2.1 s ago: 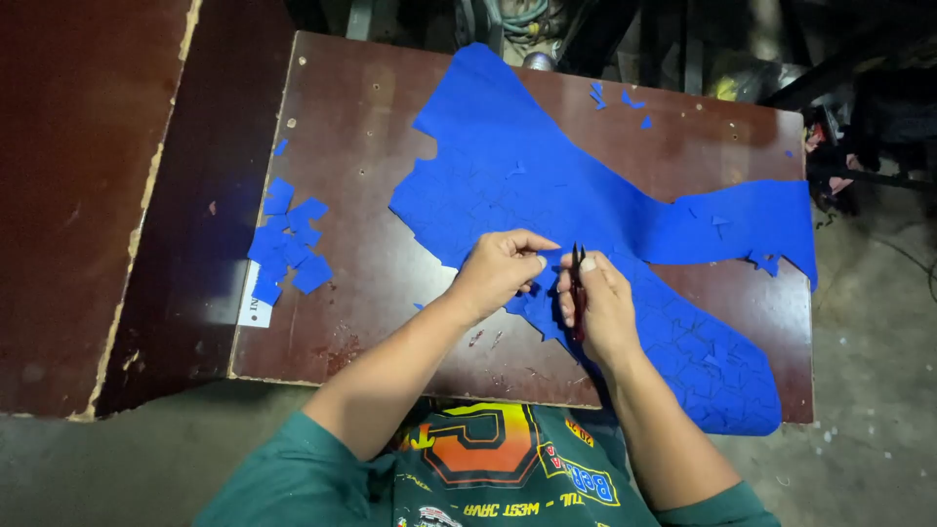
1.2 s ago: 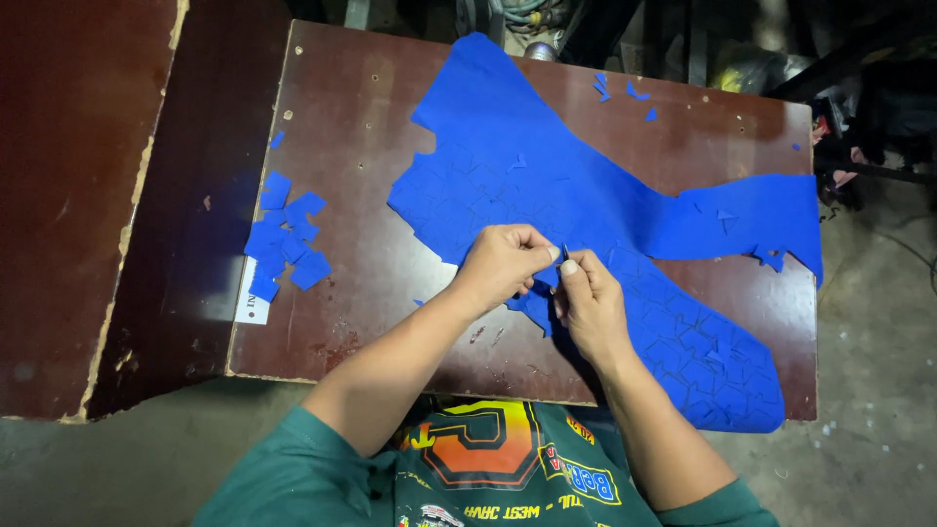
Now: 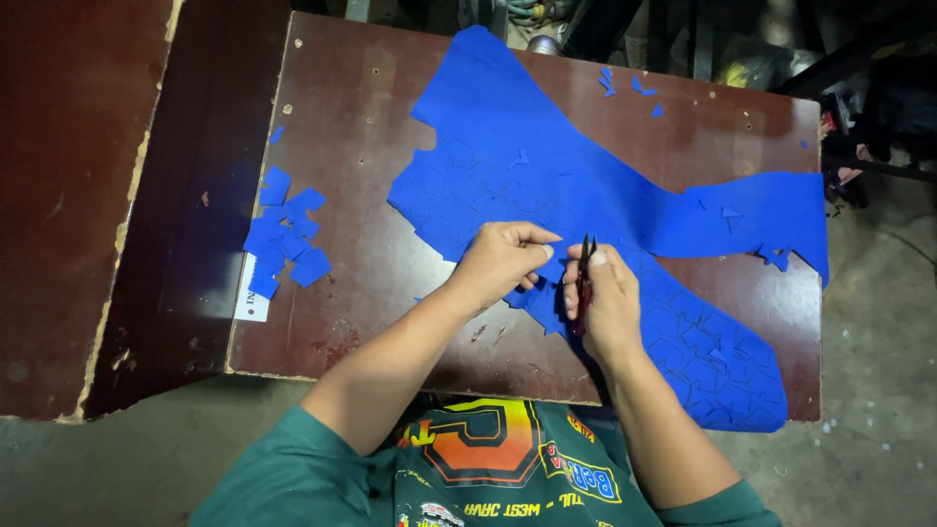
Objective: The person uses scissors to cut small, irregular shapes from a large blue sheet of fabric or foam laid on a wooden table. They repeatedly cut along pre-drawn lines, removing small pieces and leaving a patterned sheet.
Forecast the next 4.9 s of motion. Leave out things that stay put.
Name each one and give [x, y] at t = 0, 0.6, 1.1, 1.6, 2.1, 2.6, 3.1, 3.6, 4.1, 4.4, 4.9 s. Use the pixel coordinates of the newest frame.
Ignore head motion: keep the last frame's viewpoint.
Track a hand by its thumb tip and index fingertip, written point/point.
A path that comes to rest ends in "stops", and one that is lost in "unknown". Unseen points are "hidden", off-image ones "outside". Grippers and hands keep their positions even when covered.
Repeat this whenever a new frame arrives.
large blue patterned sheet: [577, 208] [577, 208] [577, 208] [579, 211] [574, 200] [570, 178] [578, 173] [549, 167] [569, 164] [556, 162] [562, 160]
dark red thread snips: [583, 284] [584, 287] [581, 287] [607, 269] [648, 267] [630, 234] [619, 222] [624, 231] [625, 272] [622, 270] [634, 357]
small blue cut-out piece: [555, 261] [541, 245] [279, 183] hidden hidden hidden hidden hidden hidden hidden hidden
left hand: [545, 253]/[558, 240] [529, 251]/[529, 234] [303, 217]/[309, 199] [495, 280]/[496, 236] [491, 243]/[470, 201] [575, 341]/[563, 316] [596, 338]/[568, 315] [515, 239]/[488, 193] [575, 327]/[552, 289] [603, 302]/[578, 319] [578, 323]/[573, 318]
right hand: [596, 253]/[573, 252] [598, 260]/[573, 251] [593, 259]/[572, 251] [616, 258]/[605, 244] [631, 264]/[650, 245] [619, 231]/[642, 214] [608, 227]/[629, 207] [613, 239]/[627, 218] [614, 275]/[631, 257] [611, 276]/[627, 254] [645, 349]/[615, 327]

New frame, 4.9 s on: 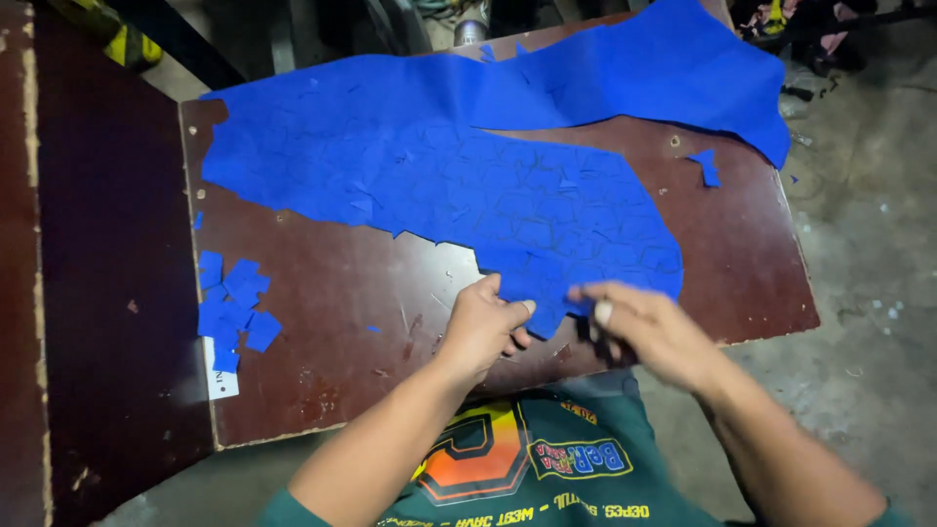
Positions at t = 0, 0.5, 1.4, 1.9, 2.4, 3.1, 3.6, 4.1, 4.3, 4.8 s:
large blue patterned sheet: [461, 154] [460, 153] [486, 150] [491, 152] stops
dark red thread snips: [597, 322] [603, 349] [598, 363] [599, 359] [599, 354] [599, 353] [599, 352] stops
left hand: [532, 306]/[528, 301] [540, 303]/[535, 295] [572, 299]/[563, 292] [579, 293]/[571, 293] [582, 294]/[574, 296] [584, 296]/[575, 296] [583, 298]/[573, 303] [584, 303]/[572, 310] stops
right hand: [603, 312]/[574, 297] [597, 316]/[571, 308] [596, 332]/[573, 333] [597, 325]/[578, 342] [598, 322]/[581, 340] [599, 324]/[580, 334] [599, 324]/[581, 327] [597, 320]/[583, 344] stops

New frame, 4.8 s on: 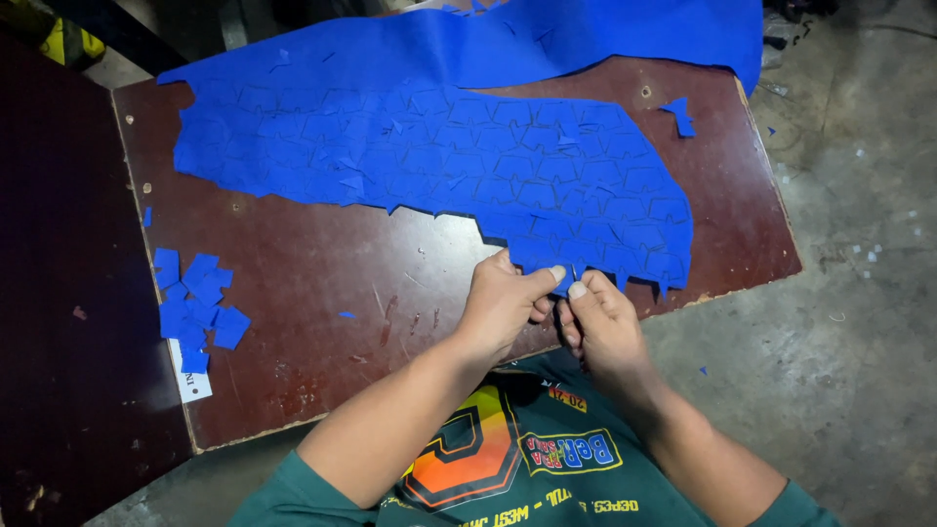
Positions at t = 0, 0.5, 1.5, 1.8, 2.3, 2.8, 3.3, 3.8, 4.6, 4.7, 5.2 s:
large blue patterned sheet: [454, 123] [447, 121] [442, 114] [435, 113] [435, 102] [435, 100] [436, 102] [432, 106] [426, 111] stops
dark red thread snips: [578, 312] [595, 338] [502, 331] [493, 330] [492, 319] [482, 314] [470, 314] [467, 313] [462, 306] stops
left hand: [560, 273]/[548, 282] [545, 281]/[537, 284] [449, 294]/[451, 293] [441, 298]/[444, 294] [432, 275]/[437, 276] [432, 276]/[436, 279] [425, 285]/[426, 289] [425, 290]/[424, 297] [421, 292]/[420, 307] [421, 292]/[422, 306] [415, 287]/[420, 307]
right hand: [575, 283]/[564, 312] [595, 319]/[568, 318] [483, 306]/[475, 333] [469, 307]/[467, 338] [469, 299]/[459, 314] [456, 290]/[449, 311] [451, 290]/[445, 316] [453, 294]/[447, 311] [446, 289]/[446, 314] stops

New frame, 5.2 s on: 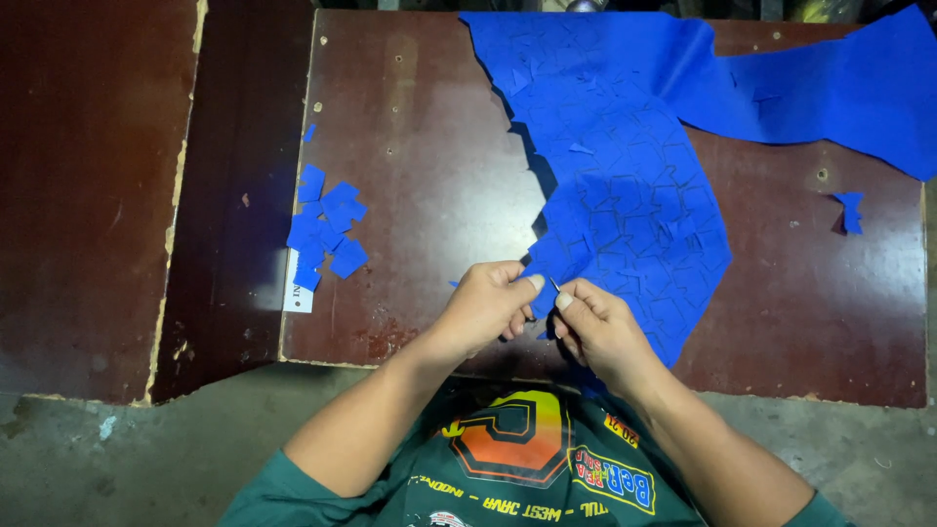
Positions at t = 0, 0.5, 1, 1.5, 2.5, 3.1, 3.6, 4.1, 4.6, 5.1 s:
right hand: [557, 294]/[549, 321] [559, 292]/[549, 312] [561, 292]/[545, 314] [560, 296]/[544, 322] [556, 294]/[546, 323] [554, 290]/[544, 321] [553, 292]/[539, 312] [553, 292]/[539, 303] [567, 289]/[547, 310] [555, 288]/[537, 305]

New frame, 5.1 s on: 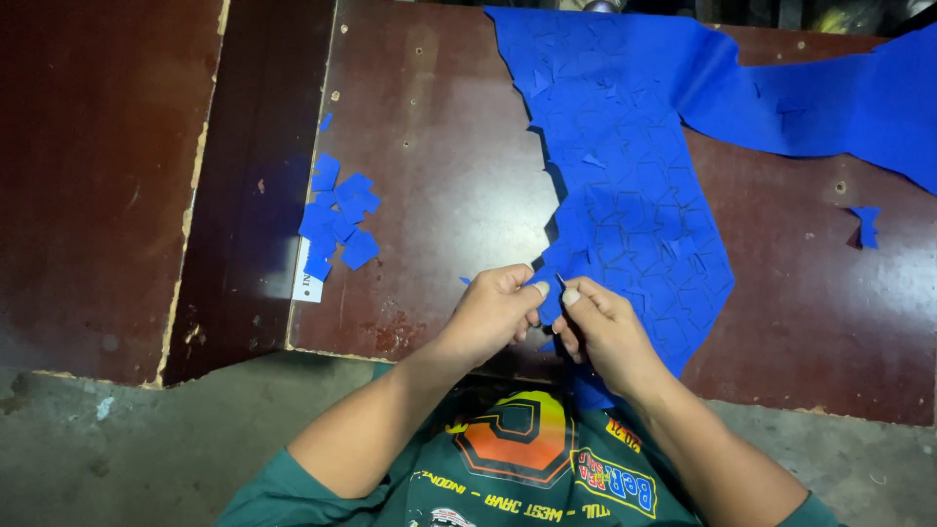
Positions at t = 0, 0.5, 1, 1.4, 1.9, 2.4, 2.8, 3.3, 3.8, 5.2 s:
large blue patterned sheet: [630, 129] [629, 128] [629, 128] [629, 129] [618, 133] [617, 135] [615, 138] [614, 136] [617, 137] [619, 172]
dark red thread snips: [571, 312] [566, 311] [566, 311] [566, 311] [567, 296] [561, 292] [558, 294] [560, 290] [556, 292] [700, 278]
left hand: [543, 291]/[545, 307] [541, 286]/[542, 306] [544, 295]/[541, 314] [539, 295]/[540, 312] [531, 304]/[534, 313] [530, 309]/[529, 319] [527, 311]/[523, 320] [531, 299]/[536, 300] [531, 296]/[532, 303] [568, 197]/[577, 190]
right hand: [566, 290]/[547, 307] [565, 296]/[547, 304] [565, 293]/[546, 304] [564, 291]/[544, 304] [559, 286]/[552, 311] [545, 285]/[562, 314] [545, 287]/[560, 315] [547, 284]/[562, 314] [545, 289]/[559, 314] [718, 257]/[704, 239]

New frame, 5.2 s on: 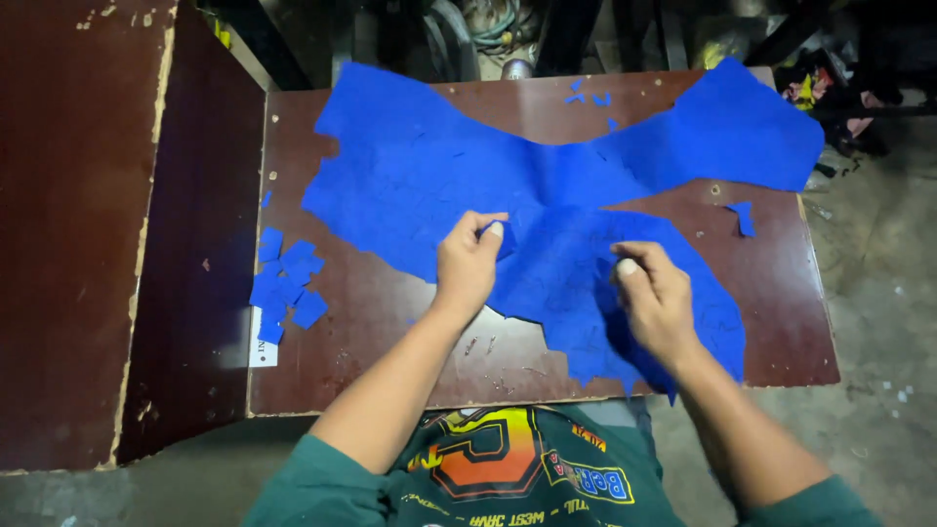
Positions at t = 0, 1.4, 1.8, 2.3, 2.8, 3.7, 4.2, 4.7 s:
large blue patterned sheet: [534, 205] [513, 202] stops
dark red thread snips: [618, 285] [550, 276] stops
left hand: [495, 232]/[503, 225] [520, 241]/[521, 249] stops
right hand: [628, 265]/[614, 251] [550, 255]/[529, 260] stops

